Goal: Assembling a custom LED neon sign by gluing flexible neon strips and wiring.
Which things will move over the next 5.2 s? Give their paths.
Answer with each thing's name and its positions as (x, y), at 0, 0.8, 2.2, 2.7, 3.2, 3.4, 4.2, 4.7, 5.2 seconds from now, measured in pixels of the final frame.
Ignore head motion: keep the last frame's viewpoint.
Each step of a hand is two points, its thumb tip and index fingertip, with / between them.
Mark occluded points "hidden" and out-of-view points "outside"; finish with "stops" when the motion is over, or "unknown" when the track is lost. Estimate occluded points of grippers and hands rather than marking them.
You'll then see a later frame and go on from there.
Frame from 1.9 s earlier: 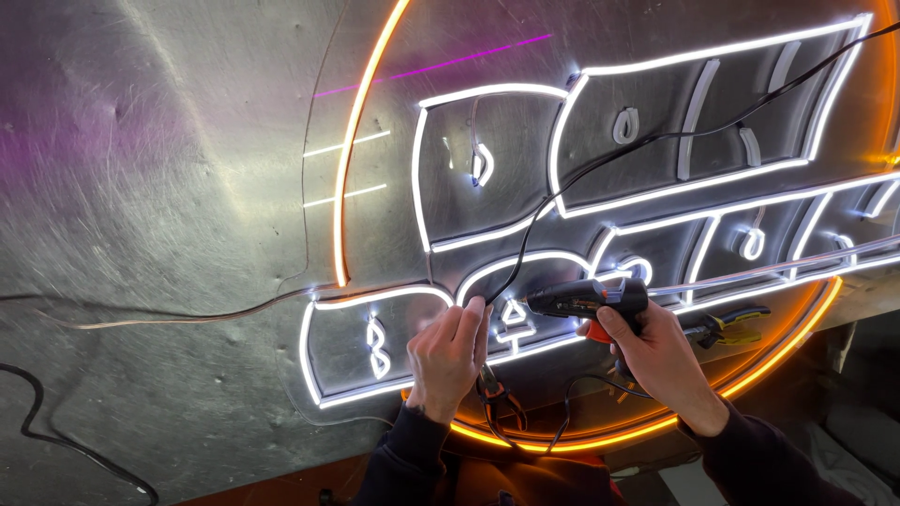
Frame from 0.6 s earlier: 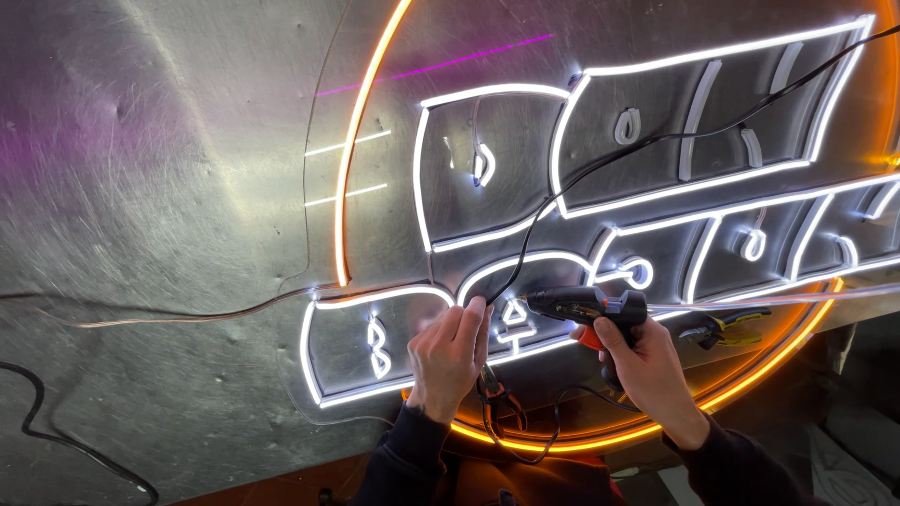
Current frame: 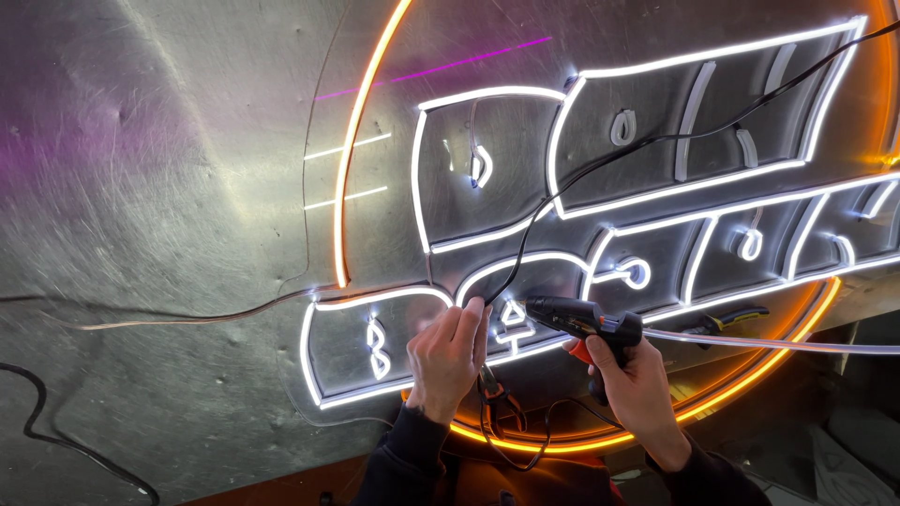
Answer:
black hot glue gun: (591, 323) (585, 372) (567, 416) (543, 413) (478, 400) (434, 381) (430, 372) (427, 379) (430, 371)
left hand: (490, 309)/(479, 304) (490, 308)/(479, 301) (353, 380)/(347, 369) (414, 309)/(409, 300) (360, 236)/(357, 225) (375, 244)/(375, 236) (403, 214)/(406, 207) (412, 218)/(410, 216) (411, 219)/(409, 216)
right hand: (592, 339)/(578, 334) (611, 378)/(579, 376) (595, 439)/(544, 411) (540, 436)/(539, 393) (461, 419)/(502, 387) (410, 395)/(458, 370) (402, 376)/(448, 365) (405, 374)/(448, 367) (408, 369)/(449, 365)

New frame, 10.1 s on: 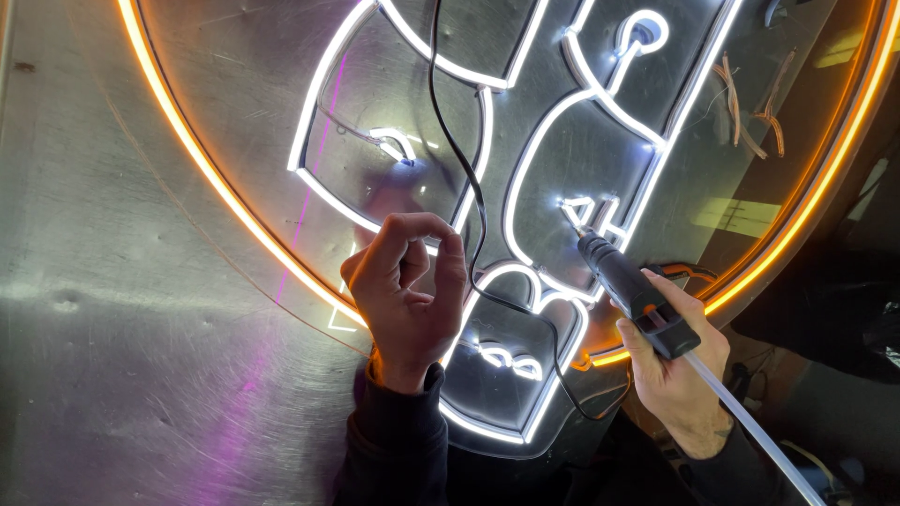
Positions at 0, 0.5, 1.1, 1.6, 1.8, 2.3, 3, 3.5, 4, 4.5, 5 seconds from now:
black hot glue gun: (637, 295) (636, 295) (643, 293) (650, 292) (650, 291) (661, 276) (661, 270) (662, 265) (664, 263) stops
right hand: (619, 320)/(653, 277) (620, 316)/(652, 275) (628, 317)/(657, 278) (636, 314)/(662, 278) (635, 315)/(661, 274) (655, 302)/(666, 270) (660, 295)/(660, 264) (663, 291)/(658, 261) stops

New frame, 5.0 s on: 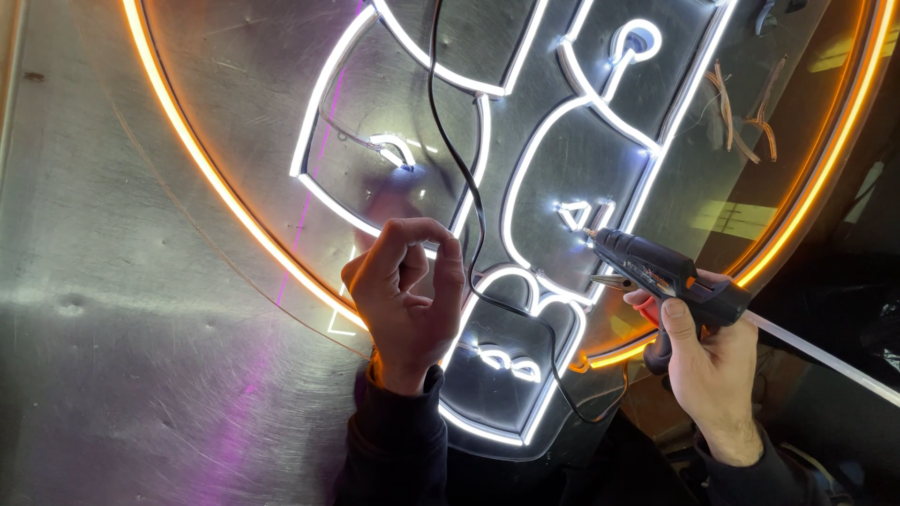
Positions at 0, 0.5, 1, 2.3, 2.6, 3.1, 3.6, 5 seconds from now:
black hot glue gun: (669, 277) (674, 277) (668, 281) (670, 295) (651, 295) (652, 298) (654, 298) (642, 305)
right hand: (667, 295)/(657, 271) (686, 303)/(670, 277) (666, 306)/(664, 279) (661, 322)/(680, 291) (640, 321)/(664, 292) (640, 323)/(663, 294) (642, 320)/(664, 295) (632, 328)/(658, 299)

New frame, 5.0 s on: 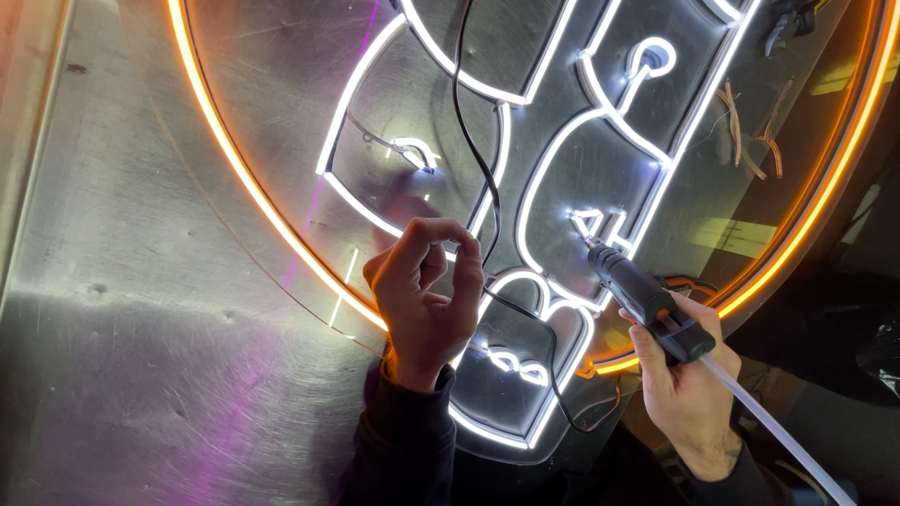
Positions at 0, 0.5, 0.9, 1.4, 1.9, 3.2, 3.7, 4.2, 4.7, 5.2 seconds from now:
black hot glue gun: (648, 302) (648, 307) (656, 306) (661, 306) (664, 302) (670, 315) (630, 440) (802, 351) (738, 314) (658, 264)
left hand: (472, 245)/(463, 244) (471, 248)/(462, 246) (472, 248)/(463, 247) (470, 248)/(460, 248) (472, 248)/(462, 249) (495, 278)/(493, 263) (530, 393)/(531, 399) (174, 313)/(231, 302) (548, 262)/(529, 228) (542, 259)/(533, 268)
right hand: (638, 326)/(664, 297) (639, 329)/(666, 301) (642, 332)/(666, 302) (646, 329)/(672, 303) (652, 328)/(673, 302) (685, 346)/(665, 304) (664, 423)/(604, 410) (875, 373)/(773, 310) (714, 344)/(694, 329) (644, 285)/(625, 268)

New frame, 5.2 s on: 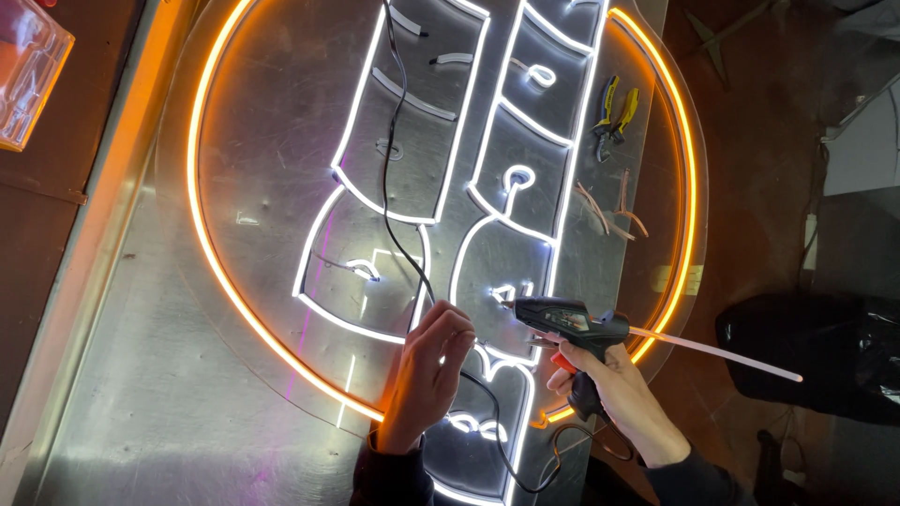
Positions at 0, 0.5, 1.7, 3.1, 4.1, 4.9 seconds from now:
black hot glue gun: (574, 325) (648, 357) (595, 344) (594, 343) (581, 362) (577, 363)
left hand: (471, 333)/(466, 341) (499, 348)/(498, 331) (491, 335)/(493, 328) stops
right hand: (566, 343)/(554, 332) (649, 376)/(604, 339) (602, 360)/(592, 348) (599, 362)/(590, 349) (584, 383)/(595, 354) (581, 387)/(589, 356)

